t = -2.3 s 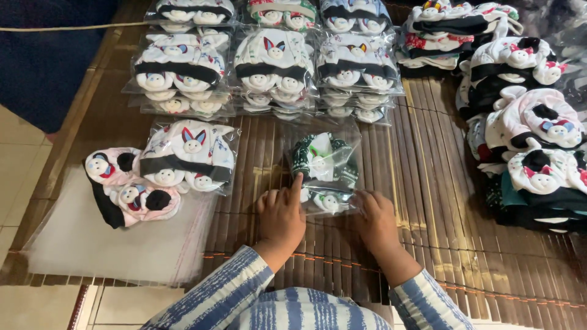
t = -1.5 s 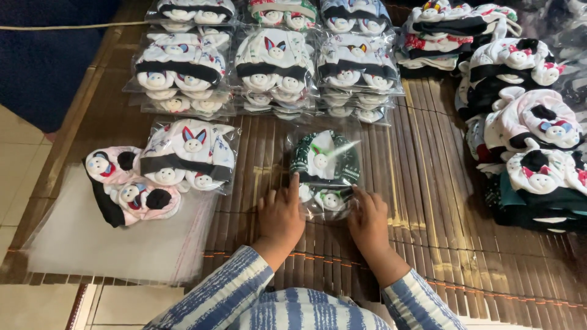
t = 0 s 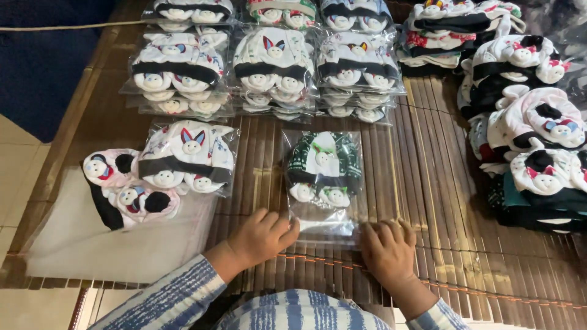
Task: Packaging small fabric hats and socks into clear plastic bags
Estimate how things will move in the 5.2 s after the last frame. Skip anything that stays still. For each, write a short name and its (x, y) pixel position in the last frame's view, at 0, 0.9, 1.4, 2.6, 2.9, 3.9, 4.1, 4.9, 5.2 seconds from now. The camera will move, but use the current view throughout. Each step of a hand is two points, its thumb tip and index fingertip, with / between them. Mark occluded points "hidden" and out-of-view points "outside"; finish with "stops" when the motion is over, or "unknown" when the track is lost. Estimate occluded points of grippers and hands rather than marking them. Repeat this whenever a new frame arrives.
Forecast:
left hand: (285, 226)/(298, 217) (315, 168)/(314, 141) (316, 170)/(313, 144) (272, 200)/(268, 202) (275, 202)/(274, 204) (279, 205)/(276, 200) (278, 206)/(275, 202) (272, 191)/(268, 177) (274, 193)/(279, 179)
right hand: (363, 232)/(365, 220) (321, 167)/(323, 142) (320, 167)/(321, 145) (365, 209)/(366, 206) (362, 213)/(364, 211) (362, 220)/(363, 216) (361, 220)/(360, 215) (368, 203)/(367, 201) (371, 206)/(371, 201)

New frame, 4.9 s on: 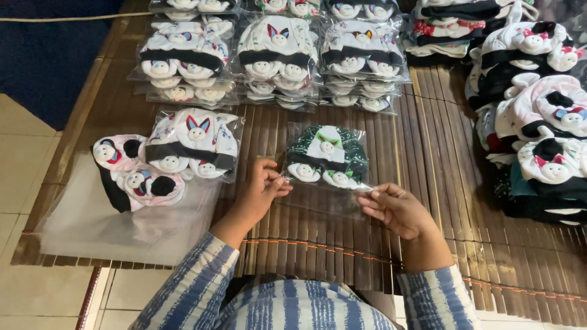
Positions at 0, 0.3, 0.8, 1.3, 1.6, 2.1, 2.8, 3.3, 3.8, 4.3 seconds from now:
left hand: (278, 178)/(274, 164) (280, 179)/(284, 165) (277, 195)/(288, 173) (277, 182)/(290, 178) (276, 183)/(287, 179) (303, 173)/(312, 155) (336, 154)/(332, 128) (335, 152)/(329, 130) stops
right hand: (374, 191)/(373, 189) (377, 194)/(377, 189) (364, 203)/(365, 200) (366, 198)/(368, 199) (364, 199)/(367, 200) (363, 168)/(373, 156) (331, 156)/(334, 133) stops

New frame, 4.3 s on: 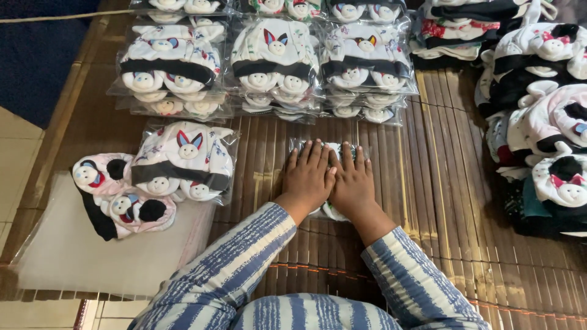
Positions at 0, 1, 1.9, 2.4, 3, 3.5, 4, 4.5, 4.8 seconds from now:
green hat and socks set in clear bag: (329, 177) (328, 178) (328, 184) (327, 187) (325, 206) (243, 170) (197, 156) (185, 160) (187, 157)
left hand: (334, 170)/(326, 147) (335, 169)/(319, 142) (284, 179)/(280, 169) (279, 190)/(283, 193) (300, 201)/(293, 188) (203, 166)/(203, 144) (150, 148)/(138, 116) (222, 160)/(200, 131) (224, 157)/(201, 131)
right hand: (329, 172)/(333, 151) (327, 170)/(337, 146) (315, 220)/(318, 175) (319, 228)/(317, 191) (320, 270)/(311, 227) (345, 245)/(349, 209) (339, 245)/(342, 213) (336, 245)/(339, 219) (335, 245)/(337, 222)

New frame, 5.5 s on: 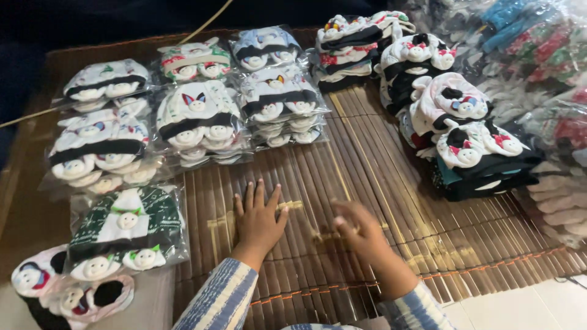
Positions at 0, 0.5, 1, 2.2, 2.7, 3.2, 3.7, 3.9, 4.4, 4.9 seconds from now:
white eared hat with black brim: (486, 156) (478, 156) (469, 156) (269, 220) (264, 223) (249, 225) (234, 224) (247, 228) stops
white baby sock with red bow: (502, 140) (500, 137) hidden (291, 200) (284, 203) (284, 203) (284, 203) (284, 203) (284, 202) (301, 207)
white baby sock with red bow: (461, 147) (461, 147) (461, 147) (461, 147) (397, 168) (283, 185) (232, 233) (242, 234) (248, 232) (254, 231)
left hand: (286, 209)/(278, 185) (285, 207)/(277, 183) (285, 207)/(276, 184) (248, 212)/(231, 188) (244, 208)/(236, 198) (233, 218)/(233, 215) (222, 230)/(224, 216) (238, 231)/(225, 215) (249, 230)/(236, 215) (249, 222)/(243, 215)
right hand: (341, 221)/(335, 204) (485, 137)/(530, 143) (471, 135)/(495, 127) (294, 205)/(315, 182) (394, 182)/(400, 175) (297, 196)/(297, 186) (254, 230)/(248, 216) (258, 217)/(263, 202) (287, 219)/(274, 194) (305, 223)/(298, 194)

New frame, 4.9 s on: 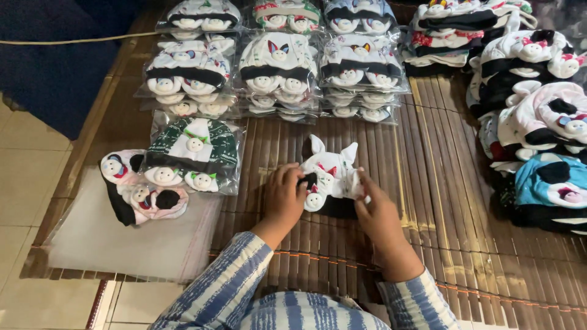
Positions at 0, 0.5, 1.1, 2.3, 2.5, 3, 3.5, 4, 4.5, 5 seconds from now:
white eared hat with black brim: (330, 182) (330, 182) (330, 182) (333, 177) (338, 174) (328, 172) (336, 174) (340, 169) stops
white baby sock with red bow: (359, 184) (376, 176) (373, 177) (369, 184) (334, 196) (351, 197) (359, 198) stops
white baby sock with red bow: (312, 191) (282, 172) (275, 169) (274, 173) (274, 173) (274, 173) (272, 171) (316, 157) (330, 185) (322, 196)
left hand: (305, 183)/(302, 174) (276, 173)/(275, 161) (292, 199)/(303, 181) (330, 171)/(331, 166) (327, 169)/(330, 162) (329, 190)/(334, 185) (338, 186)/(330, 180) (333, 190)/(329, 193) (325, 174)/(327, 170) (315, 187)/(325, 172)
right hand: (359, 201)/(360, 170) (364, 195)/(365, 176) (367, 206)/(364, 173) (367, 198)/(369, 183) (330, 209)/(321, 194) (349, 212)/(347, 189) (270, 191)/(268, 164) (331, 164)/(329, 149) (326, 208)/(318, 189) (321, 210)/(320, 196)

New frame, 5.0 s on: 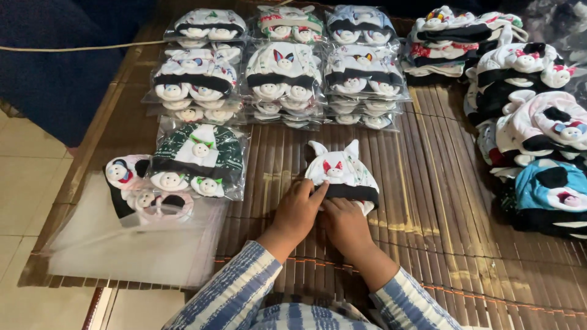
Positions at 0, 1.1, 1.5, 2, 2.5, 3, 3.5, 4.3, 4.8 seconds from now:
white eared hat with black brim: (341, 176) (336, 179) (340, 186) (337, 182) (329, 184) (335, 188) stops
white baby sock with red bow: (364, 205) (352, 210) (351, 219) stops
white baby sock with red bow: (325, 204) (321, 211) (324, 218) (323, 217) (318, 217) stops
empty clear plastic bag: (133, 240) (133, 240) (133, 240) (133, 240) (122, 239) (115, 249) (123, 243) (212, 252) (349, 222)
left hand: (318, 195)/(328, 180) (309, 197)/(313, 196) (319, 194)/(320, 184) (325, 193)/(328, 164) (195, 245)/(184, 236) (179, 240)/(175, 238) (186, 207)/(197, 187) (179, 212)/(193, 185) (221, 221)/(214, 235)
right hand: (324, 218)/(323, 205) (368, 213)/(369, 196) (359, 206)/(363, 198) (330, 192)/(332, 168) (326, 194)/(324, 180) (207, 237)/(188, 226) (196, 230)/(193, 227) (289, 238)/(280, 227) (388, 193)/(396, 185)

